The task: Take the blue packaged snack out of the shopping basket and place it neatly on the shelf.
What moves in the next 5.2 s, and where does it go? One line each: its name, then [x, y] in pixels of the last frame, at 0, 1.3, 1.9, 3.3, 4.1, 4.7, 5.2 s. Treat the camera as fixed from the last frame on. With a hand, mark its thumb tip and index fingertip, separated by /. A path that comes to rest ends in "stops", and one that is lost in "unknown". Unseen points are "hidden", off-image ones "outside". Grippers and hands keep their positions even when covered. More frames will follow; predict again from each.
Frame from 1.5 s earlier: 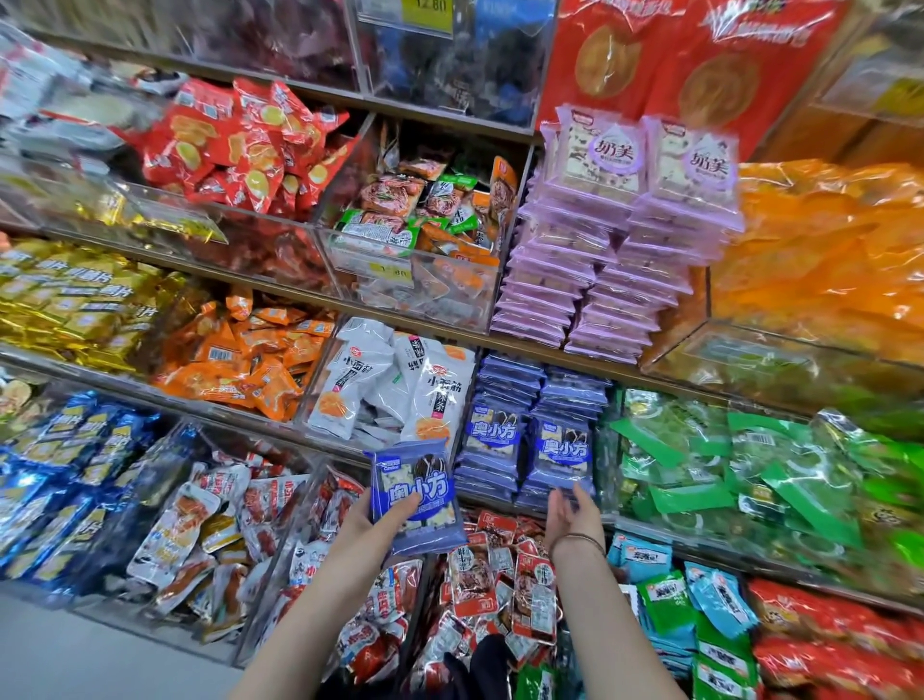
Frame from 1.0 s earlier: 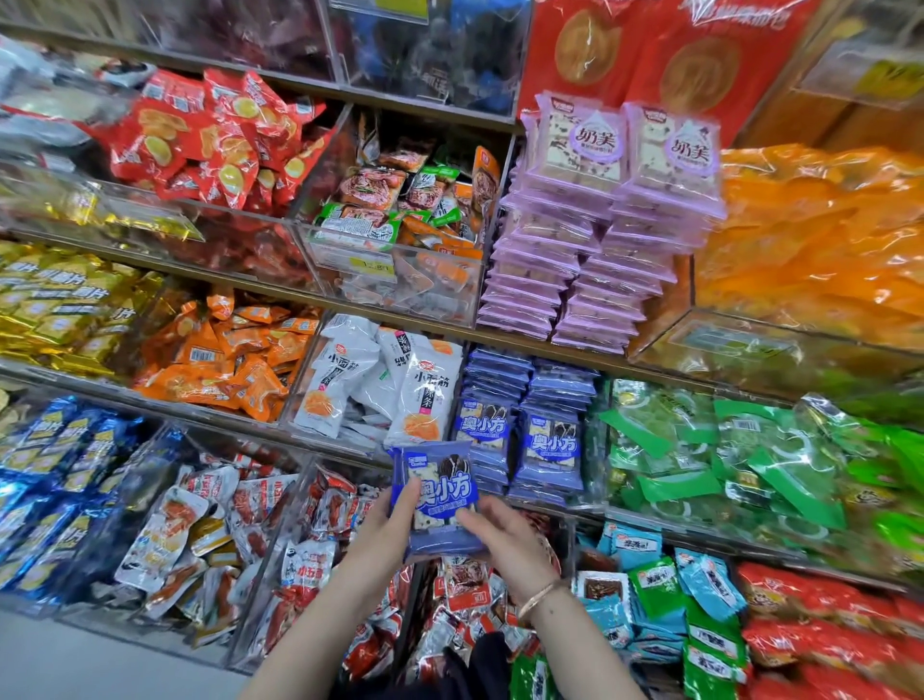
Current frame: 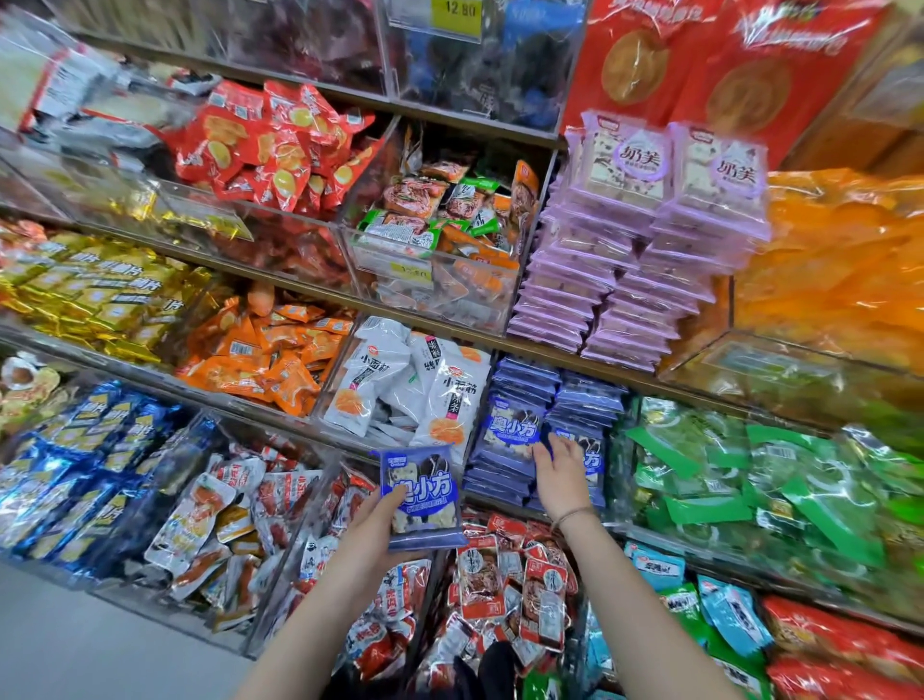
blue snack packet: [422, 495] [512, 430] [512, 430] [512, 430] hidden hidden hidden
left hand: [404, 486]/[397, 480] [453, 457]/[408, 421] [452, 453]/[406, 424] outside outside outside outside
right hand: [536, 441]/[546, 433] [541, 510]/[545, 483] [578, 488]/[559, 424] outside outside outside outside

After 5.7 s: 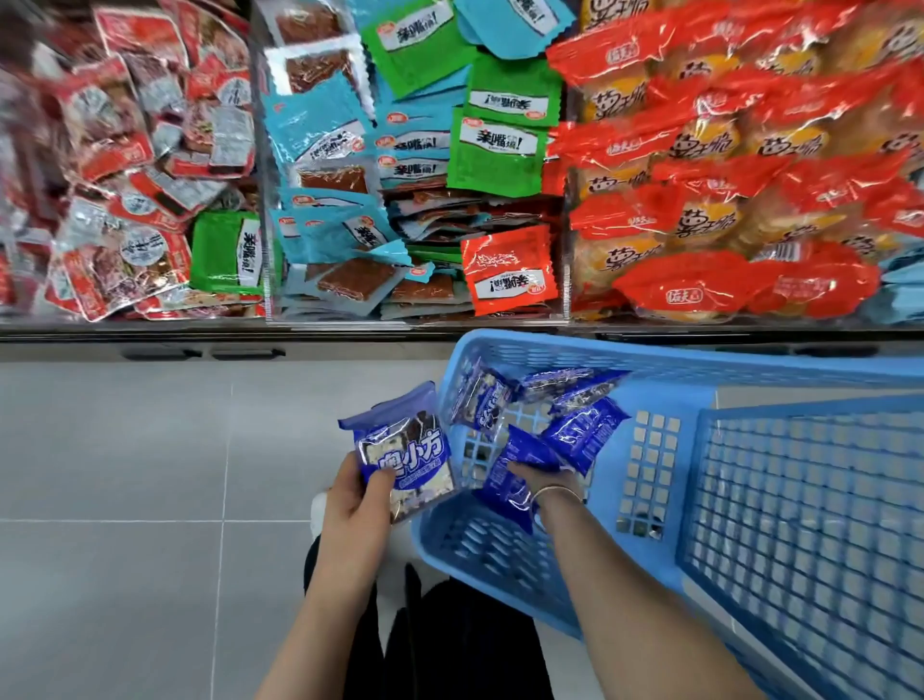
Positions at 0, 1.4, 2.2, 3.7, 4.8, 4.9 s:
blue snack packet: [403, 453] [447, 509] [426, 500] outside outside outside
blue snack packet: [517, 473] [439, 554] [431, 558] outside outside outside
blue snack packet: [585, 432] [585, 432] [611, 467] outside outside outside
left hand: [387, 468]/[402, 449] [453, 524]/[456, 477] [443, 516]/[424, 477] outside outside outside
right hand: [505, 461]/[534, 473] [448, 472]/[466, 420] [584, 463]/[595, 474] outside outside outside

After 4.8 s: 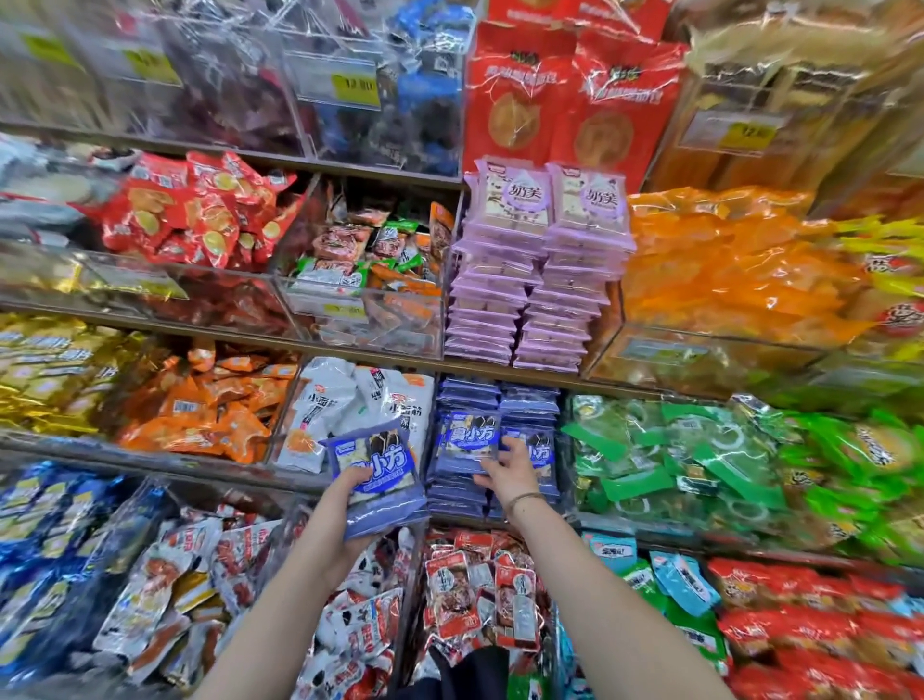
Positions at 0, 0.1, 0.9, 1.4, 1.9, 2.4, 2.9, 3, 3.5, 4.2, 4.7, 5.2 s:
blue snack packet: [377, 475] [377, 476] [435, 473] [424, 472] [447, 477] [479, 441] [461, 425] stops
blue snack packet: [387, 515] [387, 516] [438, 514] [526, 454] [529, 444] stops
left hand: [376, 469]/[378, 470] [377, 471]/[381, 471] [443, 470]/[439, 471] [417, 440]/[411, 442] [435, 461]/[433, 456] [421, 492]/[408, 490] [422, 484]/[408, 488] [420, 487]/[409, 485] [410, 632]/[411, 639] outside outside outside
right hand: [482, 459]/[497, 439] [477, 454]/[487, 438] [448, 493]/[456, 484] [530, 475]/[537, 476] [491, 484]/[490, 484] [495, 452]/[500, 452] [459, 453]/[492, 422] [458, 456]/[497, 421] [522, 582]/[515, 567] outside outside outside

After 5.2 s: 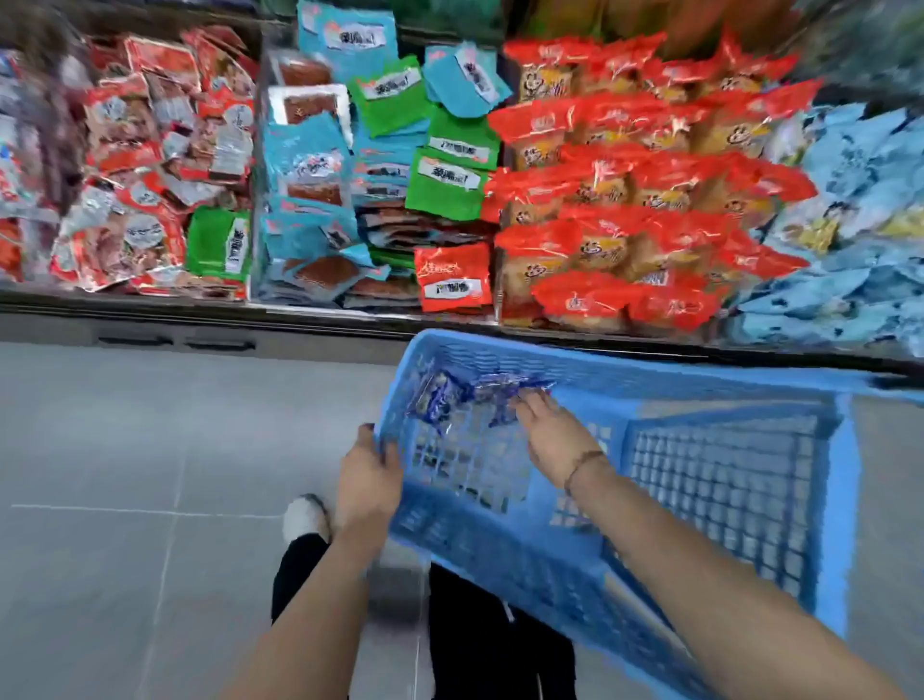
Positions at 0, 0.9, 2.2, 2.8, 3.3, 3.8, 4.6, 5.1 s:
blue snack packet: [517, 403] [503, 458] [276, 554] [241, 552] outside outside outside outside
blue snack packet: [498, 385] [552, 468] [319, 585] [289, 574] [80, 608] outside outside outside
blue snack packet: [439, 397] [439, 397] [437, 397] [499, 443] [478, 452] [32, 296] outside outside
left hand: [388, 440]/[381, 447] [502, 485]/[454, 435] [284, 560]/[275, 524] [249, 558]/[250, 529] outside outside outside outside
right hand: [535, 436]/[512, 393] [528, 470]/[538, 435] [441, 420]/[457, 380] [521, 465]/[537, 459] [513, 436]/[489, 427] [112, 345]/[108, 293] outside outside

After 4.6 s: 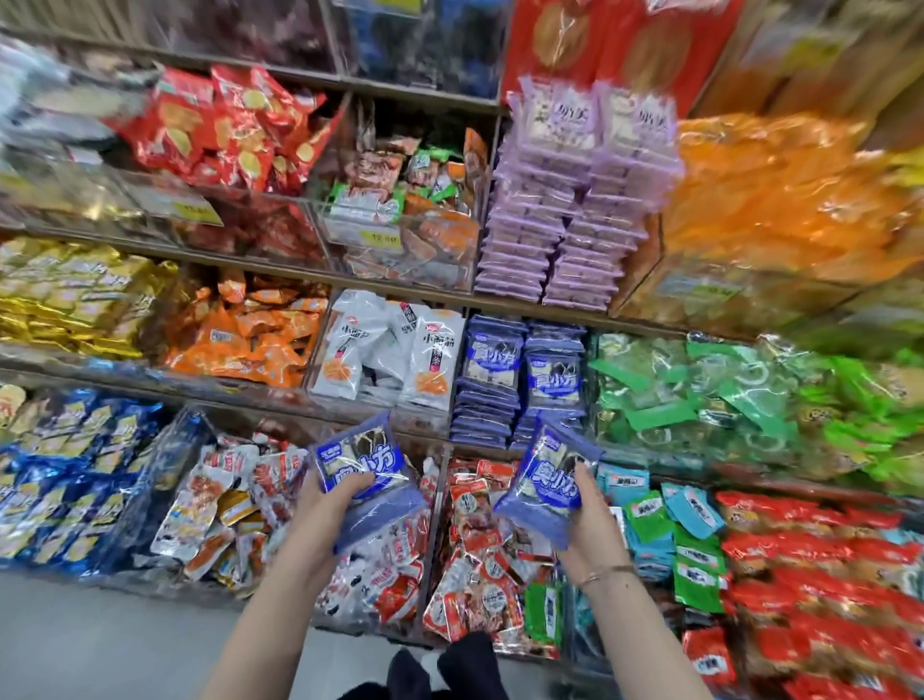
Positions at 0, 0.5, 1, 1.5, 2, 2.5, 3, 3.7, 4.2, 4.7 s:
blue snack packet: [365, 475] [381, 390] [400, 371] [409, 369] [401, 368] [443, 375] [394, 373] [497, 359] [563, 346] [563, 346]
blue snack packet: [384, 515] [396, 434] [412, 415] [421, 412] [414, 411] [451, 421] [493, 349] stops
blue snack packet: [549, 481] [546, 382] [554, 378] [551, 384] [555, 371] [552, 357] [552, 357] [552, 357] hidden hidden
left hand: [374, 478]/[367, 461] [393, 394]/[384, 379] [408, 376]/[390, 365] [416, 371]/[403, 358] [410, 372]/[399, 360] [438, 347]/[421, 346] [384, 361]/[362, 353] [492, 354]/[482, 356] [527, 403]/[514, 356] [536, 400]/[552, 348]
right hand: [569, 467]/[560, 468] [550, 402]/[557, 392] [560, 398]/[559, 407] [539, 413]/[539, 420] [541, 402]/[532, 405] [464, 381]/[468, 382] [511, 357]/[513, 357] [519, 377]/[521, 366] [562, 407]/[592, 386] [661, 377]/[646, 338]

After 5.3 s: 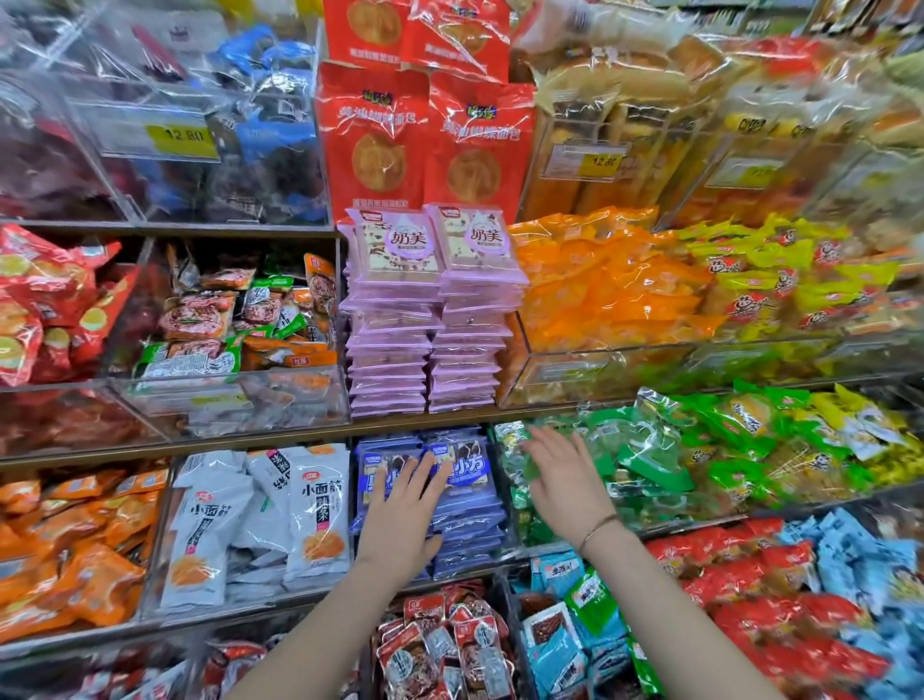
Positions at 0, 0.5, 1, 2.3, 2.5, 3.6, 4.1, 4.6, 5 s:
pink snack packet: [396, 248] [396, 248] [396, 248] [396, 248] [396, 248] [396, 248] [396, 248] [396, 248] [390, 279]
left hand: [448, 524]/[445, 453] [388, 529]/[396, 452] [453, 540]/[422, 452] [435, 530]/[407, 438] [433, 526]/[410, 440] [459, 310]/[427, 196] [427, 306]/[408, 205] [487, 387]/[491, 362] [467, 366]/[488, 331]
right hand: [534, 473]/[516, 433] [471, 519]/[448, 468] [481, 530]/[496, 455] [438, 519]/[450, 445] [439, 517]/[452, 445] [455, 310]/[443, 196] [463, 291]/[453, 206] [450, 235]/[450, 209] [443, 226]/[454, 231]

